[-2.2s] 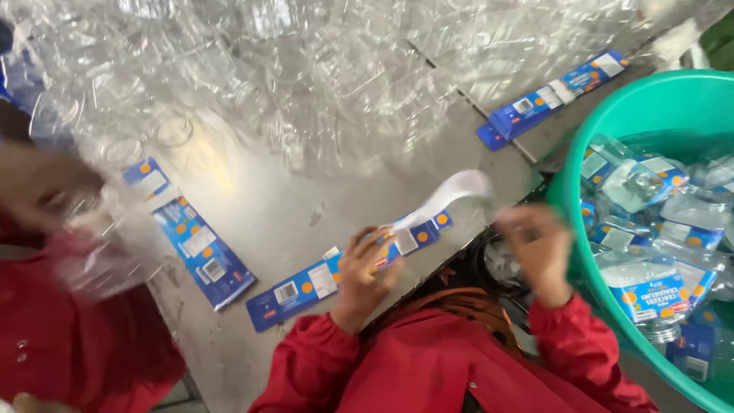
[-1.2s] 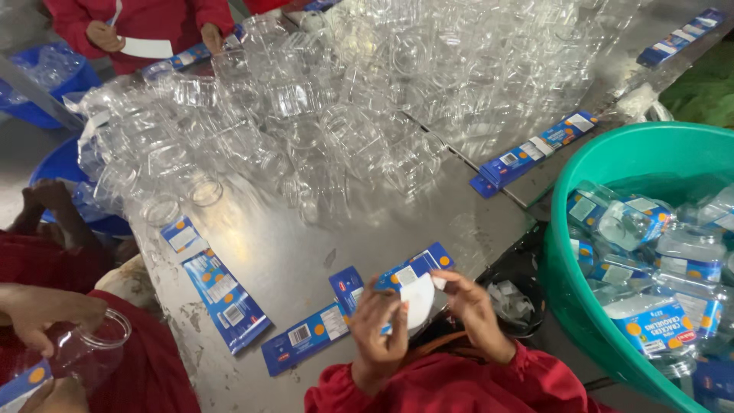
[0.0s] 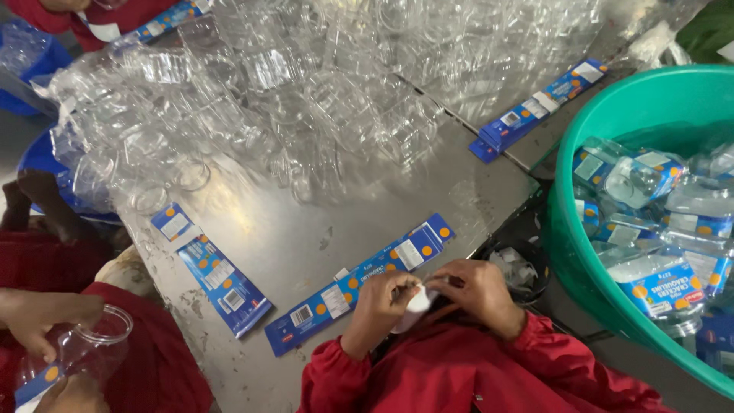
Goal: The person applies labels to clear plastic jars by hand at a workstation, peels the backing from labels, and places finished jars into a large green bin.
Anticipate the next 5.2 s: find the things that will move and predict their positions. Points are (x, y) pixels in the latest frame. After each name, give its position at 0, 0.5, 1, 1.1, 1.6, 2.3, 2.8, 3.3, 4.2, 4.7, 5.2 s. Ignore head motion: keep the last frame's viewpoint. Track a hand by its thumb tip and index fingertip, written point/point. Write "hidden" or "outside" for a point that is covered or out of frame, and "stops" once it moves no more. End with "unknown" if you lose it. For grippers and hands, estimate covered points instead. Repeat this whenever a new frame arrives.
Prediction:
blue cracker label: (413, 305) (414, 286) (413, 287) (414, 294) (405, 278) (410, 290) (412, 286) (418, 284) (461, 250) (479, 268) (494, 255)
clear plastic jar: hidden hidden hidden hidden hidden hidden hidden hidden hidden (330, 121) (386, 270)
left hand: (416, 292)/(418, 285) (407, 278)/(407, 271) (406, 279)/(407, 272) (408, 279)/(410, 272) (395, 270)/(392, 263) (410, 280)/(410, 279) (408, 278)/(406, 275) (412, 277)/(408, 275) (406, 190)/(373, 154) (370, 157)/(356, 123) (403, 291)/(396, 259)
right hand: (435, 287)/(440, 277) (463, 253)/(458, 260) (444, 260)/(437, 256) (430, 281)/(427, 268) (495, 243)/(493, 252) (426, 274)/(425, 265) (454, 254)/(446, 255) (473, 241)/(468, 248) (493, 249)/(491, 243) (499, 257)/(499, 249) (519, 243)/(513, 238)

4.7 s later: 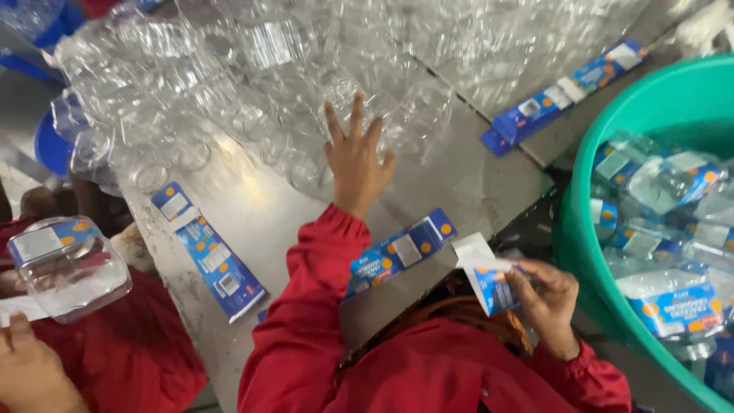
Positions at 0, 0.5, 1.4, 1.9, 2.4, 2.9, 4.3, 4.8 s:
blue cracker label: (487, 279) (505, 269) (416, 320) (433, 273) (437, 274) (445, 278) hidden hidden
clear plastic jar: (347, 112) (390, 272) (418, 313) (443, 269) (435, 272) (433, 281) hidden hidden
left hand: (385, 153)/(374, 116) (406, 296)/(402, 262) (394, 323)/(405, 275) (405, 274)/(402, 249) (423, 290)/(403, 243) (431, 301)/(408, 254) (395, 279)/(388, 249) (394, 282)/(396, 254)
right hand: (510, 271)/(510, 262) (533, 260)/(527, 253) (476, 299)/(476, 283) (481, 286)/(468, 282) (443, 318)/(444, 314) (449, 302)/(457, 286) (445, 254)/(438, 243) (447, 249)/(439, 241)

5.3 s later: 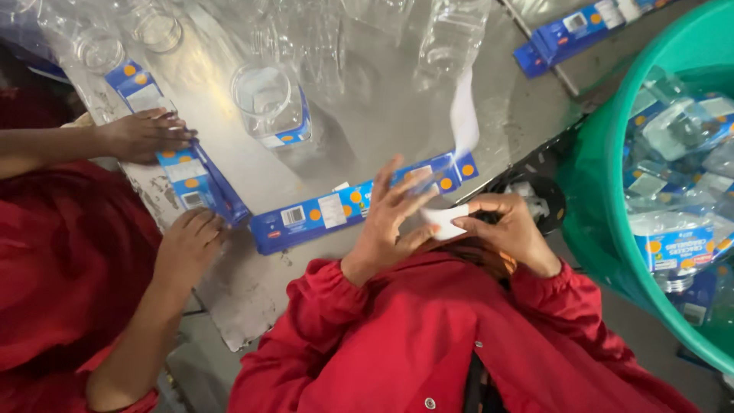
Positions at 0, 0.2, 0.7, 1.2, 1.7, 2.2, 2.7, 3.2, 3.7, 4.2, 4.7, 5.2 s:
blue cracker label: (453, 184) (416, 182) (412, 198) (433, 196) (440, 201) (420, 241) (430, 222) (433, 220) (406, 180) (500, 215) (501, 217) (511, 219)
clear plastic jar: (451, 44) (451, 44) (451, 44) (451, 44) (451, 44) (451, 44) (451, 44) (451, 44) (451, 44) (452, 23) (423, 84) (396, 183)
left hand: (428, 221)/(422, 189) (426, 221)/(428, 211) (418, 212)/(424, 201) (411, 191)/(404, 171) (379, 207)/(379, 193) (424, 226)/(426, 218) (428, 212)/(426, 209) (426, 214)/(427, 209) (397, 165)/(399, 161) (488, 75)/(476, 30) (440, 131)/(441, 88) (393, 182)/(374, 135)
right hand: (461, 220)/(461, 214) (443, 218)/(446, 206) (481, 178)/(461, 183) (452, 212)/(447, 216) (497, 208)/(499, 205) (437, 231)/(441, 218) (453, 207)/(449, 201) (460, 197)/(456, 203) (496, 202)/(510, 195) (525, 196)/(523, 191) (526, 204)/(524, 199) (544, 208)/(542, 200)

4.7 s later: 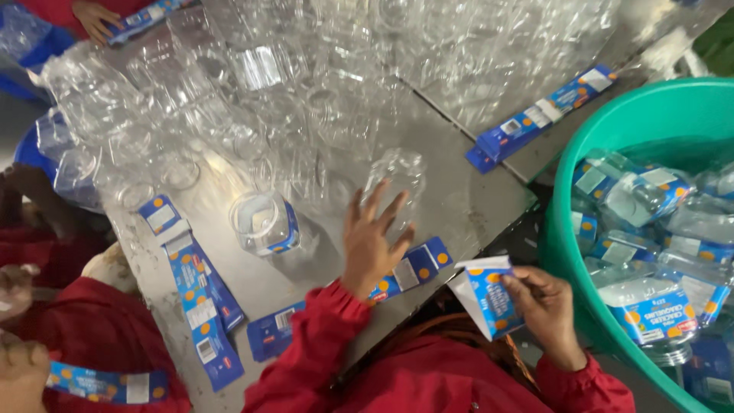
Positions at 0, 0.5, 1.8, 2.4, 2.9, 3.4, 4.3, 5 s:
blue cracker label: (486, 297) (489, 299) (435, 277) (439, 279) (450, 286) (654, 284) hidden hidden
clear plastic jar: (392, 193) (378, 277) (436, 275) (431, 281) (429, 292) (646, 269) hidden hidden
blue cracker label: hidden hidden hidden hidden hidden (346, 301) (462, 197) (430, 315)
left hand: (410, 229)/(403, 196) (376, 277)/(355, 239) (408, 267)/(405, 257) (424, 307)/(410, 258) (448, 317)/(432, 285) (391, 303)/(382, 264) (401, 302)/(398, 274) (417, 300)/(420, 295)
right hand: (505, 282)/(503, 278) (516, 286)/(511, 278) (476, 301)/(471, 297) (443, 334)/(439, 326) (458, 285)/(490, 237) (649, 280)/(713, 287) (558, 254)/(527, 256) (454, 268)/(445, 274)

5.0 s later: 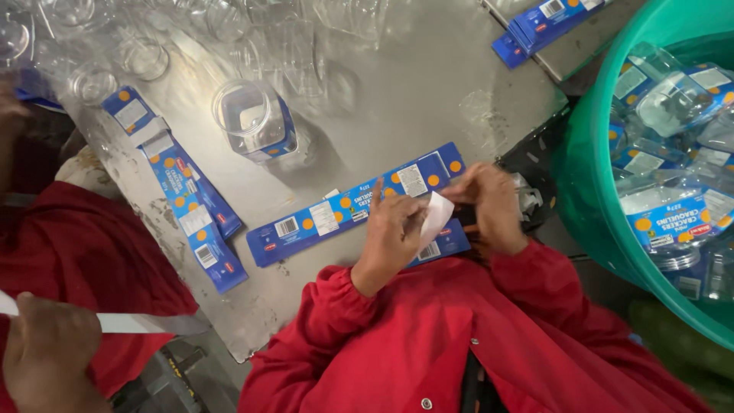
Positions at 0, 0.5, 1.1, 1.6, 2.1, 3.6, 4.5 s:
blue cracker label: (434, 227) (425, 240) (425, 226) (425, 225) (422, 223) (424, 227) (473, 199)
left hand: (422, 212)/(427, 206) (418, 214)/(423, 208) (424, 209)/(419, 202) (419, 210)/(422, 205) (415, 224)/(410, 229) (415, 218)/(419, 212) (386, 129)/(372, 109)
right hand: (464, 179)/(454, 185) (430, 214)/(430, 205) (445, 205)/(440, 194) (433, 210)/(438, 198) (469, 207)/(462, 194) (429, 212)/(427, 207) (496, 191)/(494, 180)

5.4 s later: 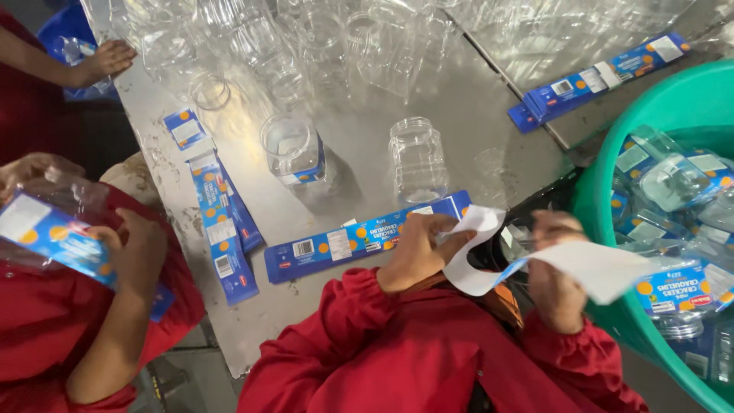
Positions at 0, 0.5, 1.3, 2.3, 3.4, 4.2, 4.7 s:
blue cracker label: (522, 262) (546, 272) (434, 285) (475, 242) (474, 251) (453, 233) (479, 236)
clear plastic jar: (417, 161) (422, 172) (442, 276) (471, 236) (478, 242) (454, 227) (464, 240)
left hand: (475, 237)/(472, 228) (424, 152)/(396, 150) (417, 281)/(436, 247) (444, 255)/(437, 205) (452, 260)/(441, 208) (432, 220)/(423, 195) (457, 268)/(438, 211)
right hand: (550, 252)/(544, 248) (570, 250)/(566, 247) (515, 277)/(520, 257) (508, 228)/(501, 212) (518, 212)/(504, 202) (451, 280)/(452, 281) (465, 277)/(475, 274)

